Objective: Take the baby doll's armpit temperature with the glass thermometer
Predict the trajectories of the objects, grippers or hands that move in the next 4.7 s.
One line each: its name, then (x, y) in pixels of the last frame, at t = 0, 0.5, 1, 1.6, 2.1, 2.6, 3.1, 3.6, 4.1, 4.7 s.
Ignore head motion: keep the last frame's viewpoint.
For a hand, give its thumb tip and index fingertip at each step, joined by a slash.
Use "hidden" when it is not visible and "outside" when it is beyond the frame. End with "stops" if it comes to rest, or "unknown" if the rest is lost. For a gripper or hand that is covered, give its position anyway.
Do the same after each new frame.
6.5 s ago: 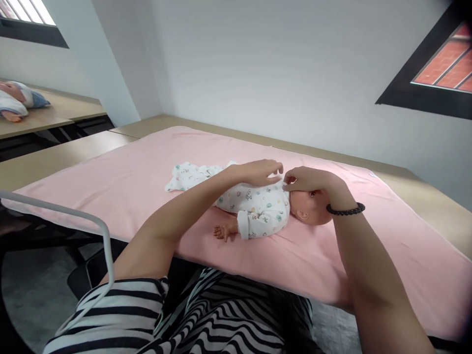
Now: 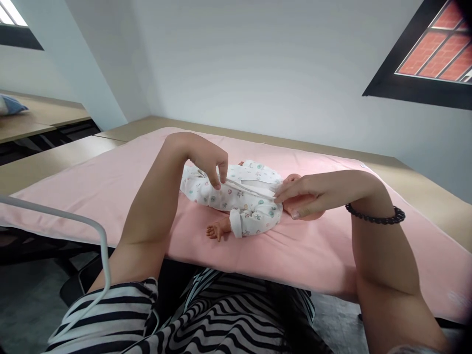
glass thermometer with blue end: hidden hidden hidden hidden hidden hidden hidden (274, 157) (263, 118) (263, 103)
left hand: (217, 186)/(221, 183) (209, 173)/(208, 177) (225, 188)/(227, 184) (234, 167)/(236, 159) (226, 169)/(227, 153) (230, 173)/(230, 158) (232, 167)/(233, 154) (231, 162)/(235, 149) (248, 117)/(252, 109) (241, 104)/(243, 96)

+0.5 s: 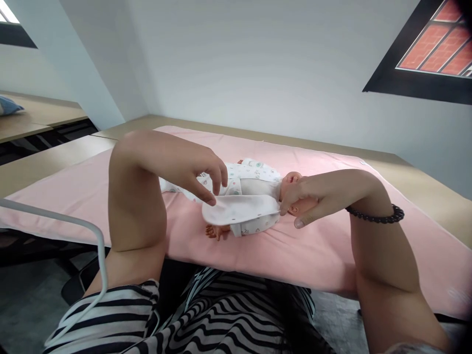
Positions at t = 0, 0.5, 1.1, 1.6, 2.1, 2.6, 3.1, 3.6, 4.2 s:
glass thermometer with blue end: hidden hidden hidden hidden hidden hidden (274, 155) (261, 115) (261, 99)
left hand: (207, 172)/(207, 177) (224, 187)/(226, 183) (233, 165)/(235, 157) (225, 168)/(225, 152) (229, 172)/(229, 157) (230, 166)/(232, 153) (230, 160)/(234, 147) (246, 114)/(250, 106) (238, 101)/(240, 93)

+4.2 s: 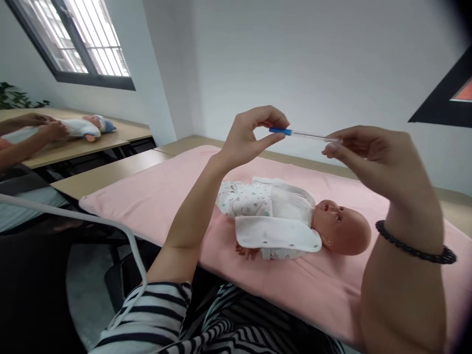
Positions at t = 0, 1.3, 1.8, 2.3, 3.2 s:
glass thermometer with blue end: (305, 135) (311, 138) (311, 137) (318, 135) (308, 130)
left hand: (284, 135)/(286, 128) (291, 136)/(293, 136) (287, 125)/(297, 134) (290, 134)/(297, 130) (294, 136)/(293, 127)
right hand: (326, 149)/(323, 143) (343, 146)/(334, 152) unknown

